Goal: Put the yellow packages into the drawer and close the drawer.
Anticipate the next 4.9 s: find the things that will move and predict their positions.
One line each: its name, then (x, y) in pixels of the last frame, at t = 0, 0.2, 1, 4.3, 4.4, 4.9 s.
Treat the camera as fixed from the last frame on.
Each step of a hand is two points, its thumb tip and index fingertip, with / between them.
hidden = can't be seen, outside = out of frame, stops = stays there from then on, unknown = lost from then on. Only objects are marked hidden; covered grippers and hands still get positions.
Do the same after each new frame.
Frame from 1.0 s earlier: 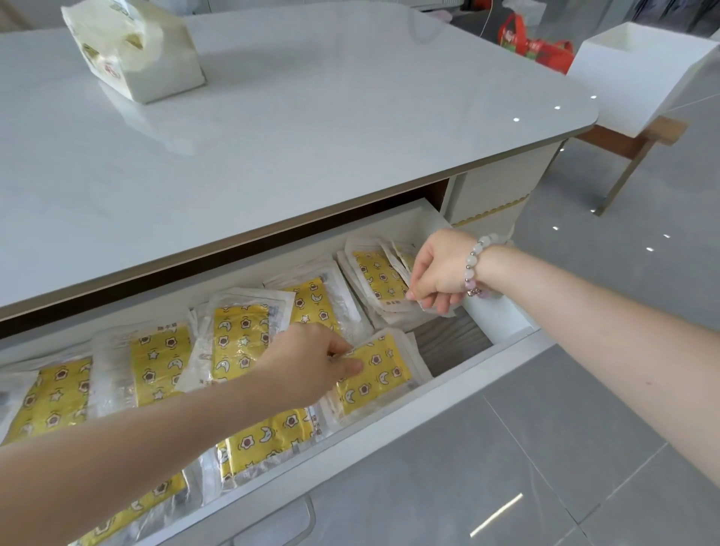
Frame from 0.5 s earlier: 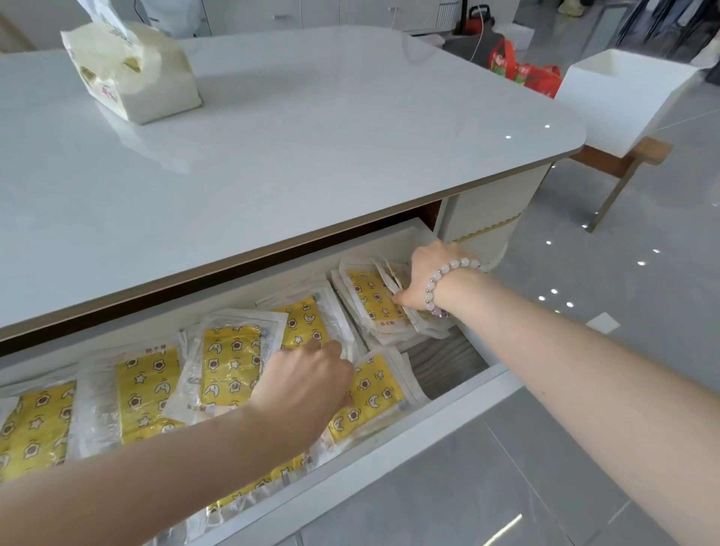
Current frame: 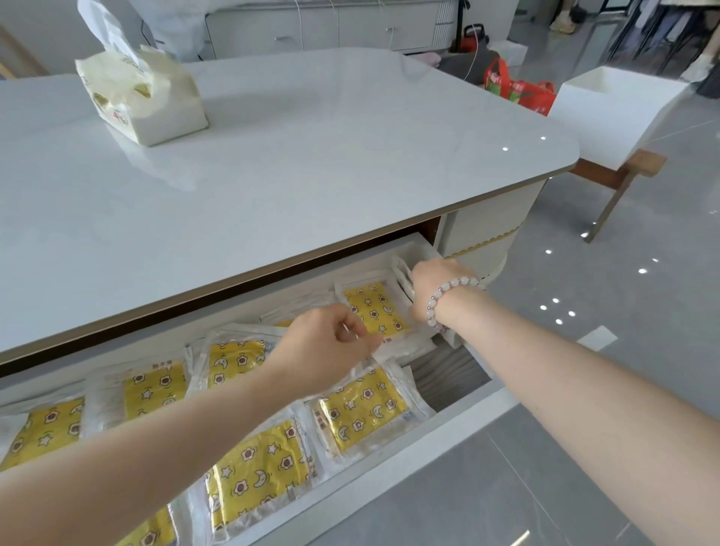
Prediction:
small stack of yellow packages: (407, 281) (405, 260) (395, 339) (408, 351) (423, 356) (431, 368)
left hand: (385, 326)/(370, 333) (372, 252)/(381, 276) (394, 302)/(397, 305) (423, 329)/(423, 290) (422, 351)/(407, 323) unknown
right hand: (427, 299)/(434, 305) (429, 272)/(441, 272) (374, 333)/(401, 293) (430, 350)/(426, 323) (440, 354)/(448, 329) unknown

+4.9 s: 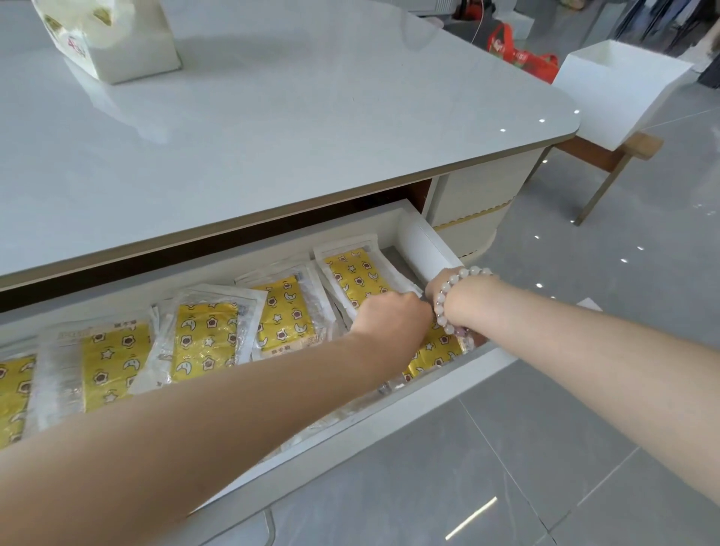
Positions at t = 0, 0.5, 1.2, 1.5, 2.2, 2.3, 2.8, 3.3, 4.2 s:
white drawer: (292, 366) (292, 366) (292, 366) (292, 366) (292, 366) (292, 366) (292, 366) (118, 385) (106, 288)
small stack of yellow packages: (412, 339) (420, 351) (433, 347) (433, 347) (433, 347) (433, 347) (433, 347) (433, 347) hidden

